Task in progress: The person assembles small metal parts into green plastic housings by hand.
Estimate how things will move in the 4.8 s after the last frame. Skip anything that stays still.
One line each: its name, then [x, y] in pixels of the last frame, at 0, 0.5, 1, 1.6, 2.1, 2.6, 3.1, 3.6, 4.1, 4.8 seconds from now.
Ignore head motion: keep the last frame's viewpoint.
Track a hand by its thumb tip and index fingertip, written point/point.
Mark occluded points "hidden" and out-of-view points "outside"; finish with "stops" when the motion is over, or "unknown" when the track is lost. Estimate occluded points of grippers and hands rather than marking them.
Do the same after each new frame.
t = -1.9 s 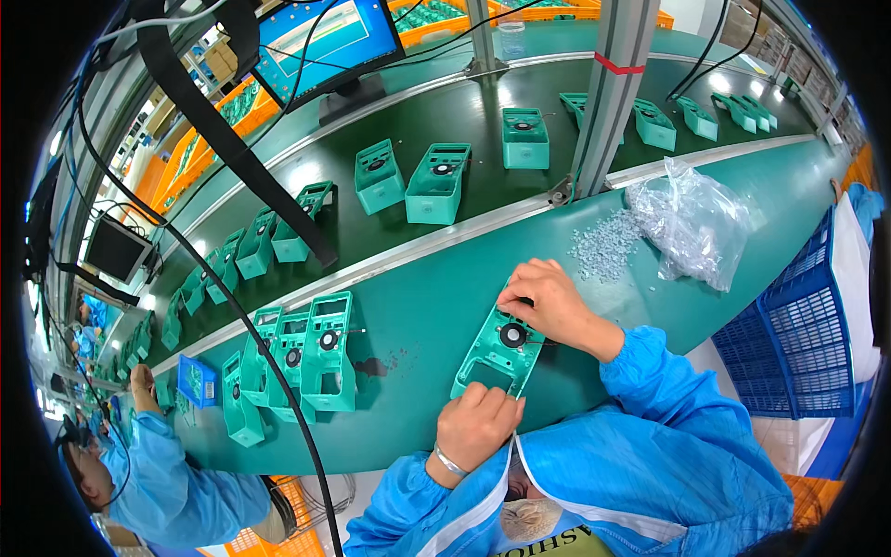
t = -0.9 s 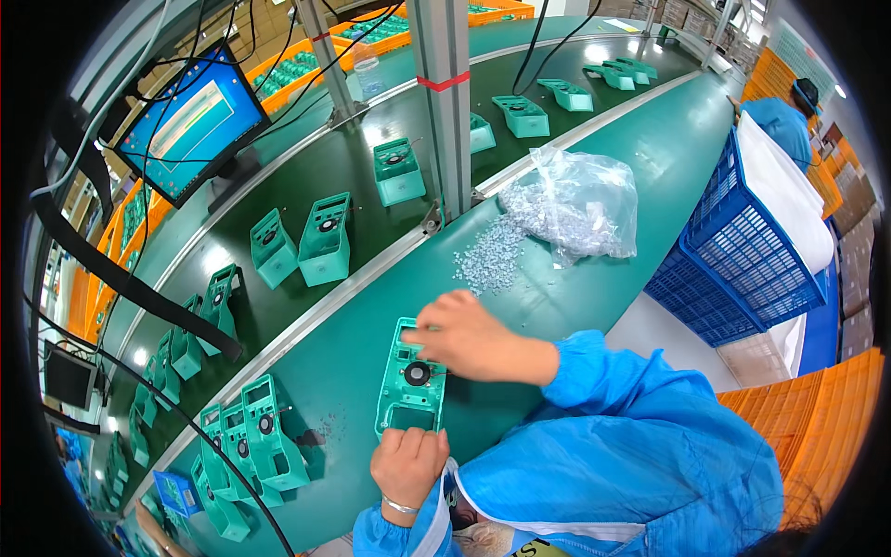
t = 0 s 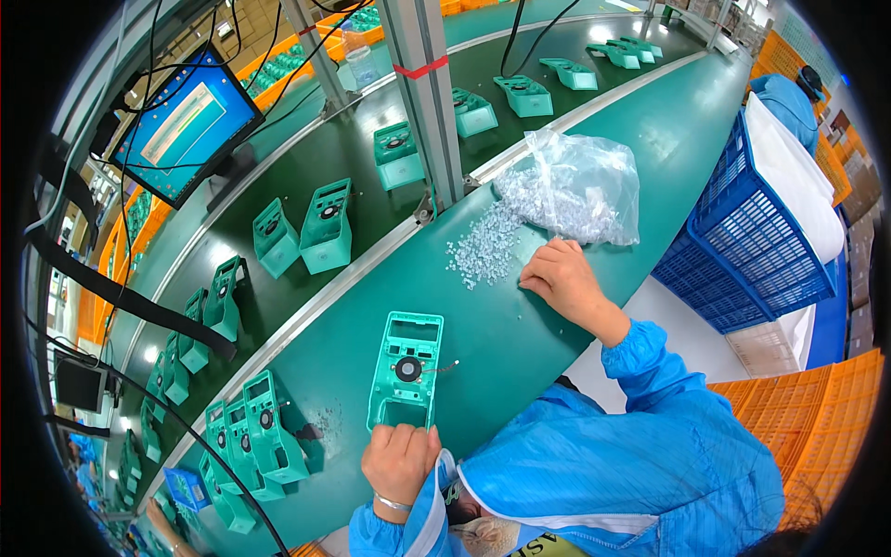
green plastic housing with fan: [406, 373] [407, 374] [402, 379] [387, 388] [384, 389] [386, 392] [288, 336] [274, 251] [285, 251] [285, 251]
green plastic housing with fan: [276, 237] [276, 237] [276, 237] [276, 237] [276, 237] [276, 237] [295, 212] [340, 343] [379, 370] [375, 365]
left hand: [431, 431]/[421, 442] [429, 433]/[421, 442] [424, 438]/[417, 442] [427, 437]/[418, 447] [429, 437]/[419, 446] [430, 434]/[419, 444] [337, 353]/[333, 368] [301, 261]/[293, 258] [418, 393]/[402, 379] [431, 407]/[417, 420]
right hand: [525, 285]/[527, 281] [531, 282]/[529, 283] [534, 279]/[536, 279] [440, 386]/[438, 385] [443, 390]/[444, 385] [438, 379]/[438, 379] [326, 233]/[301, 217] [424, 372]/[367, 354] [469, 338]/[458, 326] [498, 288]/[498, 285]

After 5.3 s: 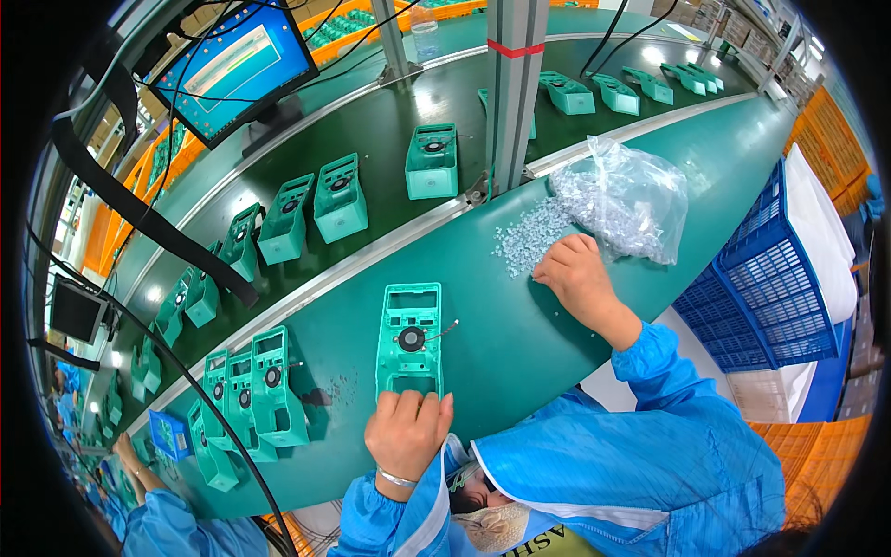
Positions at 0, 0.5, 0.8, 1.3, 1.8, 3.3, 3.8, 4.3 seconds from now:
green plastic housing with fan: [411, 343] [412, 346] [411, 348] [406, 350] [399, 356] [415, 347] stops
right hand: [541, 280]/[541, 278] [543, 282]/[543, 279] [543, 281]/[542, 282] [550, 281]/[545, 280] [501, 290]/[500, 289] [536, 267]/[536, 262] [552, 276]/[554, 273] [556, 275]/[558, 273]

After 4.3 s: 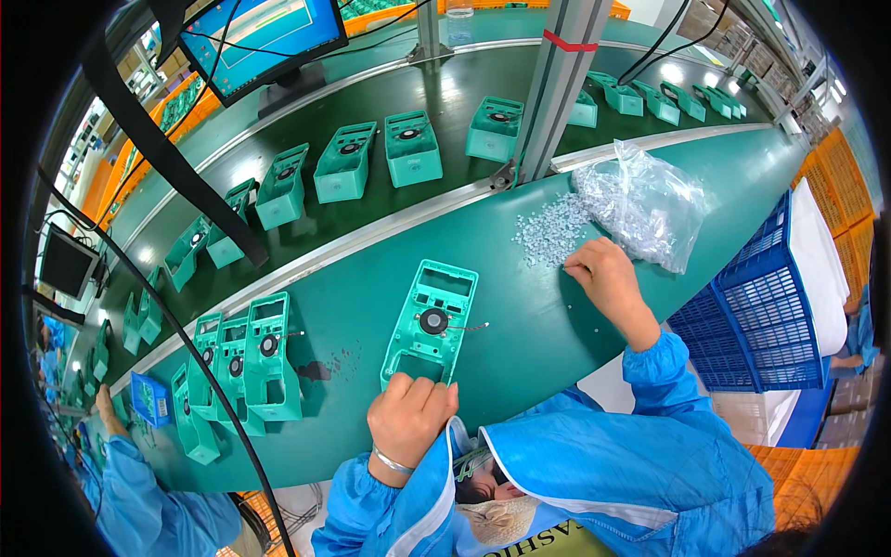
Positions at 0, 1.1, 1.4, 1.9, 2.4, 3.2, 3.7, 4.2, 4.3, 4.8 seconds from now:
green plastic housing with fan: [430, 326] [408, 339] [407, 339] [406, 340] [409, 333] [373, 218] [417, 155] stops
green plastic housing with fan: [345, 162] [345, 162] [345, 162] [345, 162] [345, 162] [375, 141] [463, 297] [450, 300] [449, 299] [433, 312]
left hand: [445, 390]/[440, 395] [445, 401]/[436, 406] [444, 400]/[437, 406] [445, 400]/[437, 407] [448, 397]/[437, 406] [390, 259]/[380, 267] [412, 226]/[405, 217] [477, 369]/[462, 363] [475, 371]/[460, 369] [453, 384]/[440, 383]
right hand: [569, 271]/[570, 269] [470, 348]/[468, 346] [469, 349]/[469, 347] [470, 346]/[468, 344] [465, 345]/[467, 344] [388, 197]/[374, 155] [479, 366]/[452, 340] [541, 262]/[543, 259] [538, 263]/[539, 260] [538, 276]/[538, 274]

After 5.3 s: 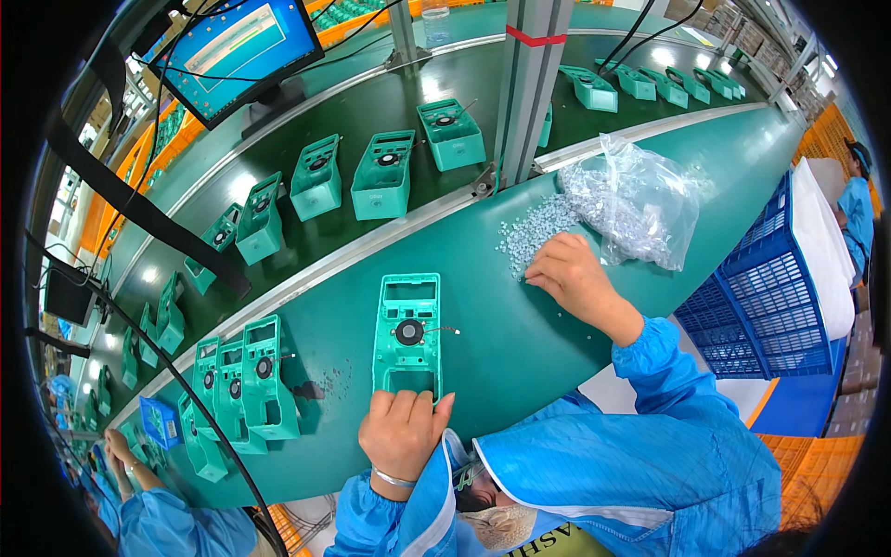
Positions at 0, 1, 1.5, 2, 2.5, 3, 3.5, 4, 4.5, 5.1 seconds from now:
green plastic housing with fan: [408, 337] [406, 347] [411, 363] [412, 361] [420, 353] [419, 353] [416, 356] [406, 364] [402, 362] [399, 347]
left hand: [442, 398]/[427, 399] [444, 405]/[436, 406] [455, 413]/[448, 420] [450, 416]/[446, 421] [443, 418]/[439, 421] [446, 415]/[439, 421] [446, 415]/[440, 423] [443, 421]/[434, 426] [445, 420]/[435, 427] [429, 407]/[420, 414]
right hand: [530, 285]/[531, 279] [508, 289]/[510, 285] [415, 322]/[417, 318] [423, 345]/[416, 335] [537, 281]/[532, 271] [538, 283]/[537, 281] [535, 282]/[534, 278] [457, 366]/[455, 366] [456, 365]/[457, 359] [391, 249]/[377, 228]

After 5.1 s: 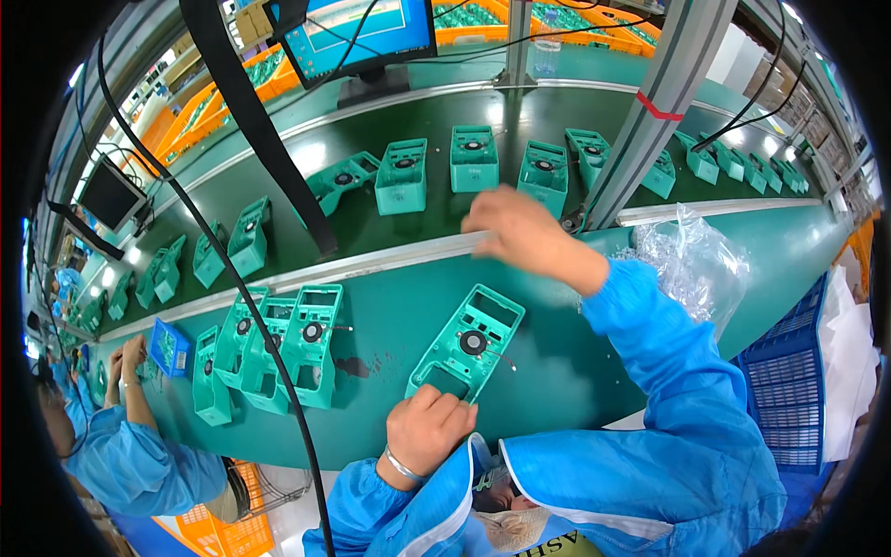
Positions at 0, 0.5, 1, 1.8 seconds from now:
green plastic housing with fan: [468, 347] [450, 209] [483, 180] [483, 180]
green plastic housing with fan: [473, 157] [501, 186] [499, 340] [485, 348]
left hand: [470, 412]/[462, 416] [473, 246]/[460, 254] [480, 237]/[477, 226] [509, 412]/[493, 421]
right hand: [475, 256]/[468, 233] [522, 244]/[517, 187] [525, 401]/[502, 378] [588, 313]/[592, 308]

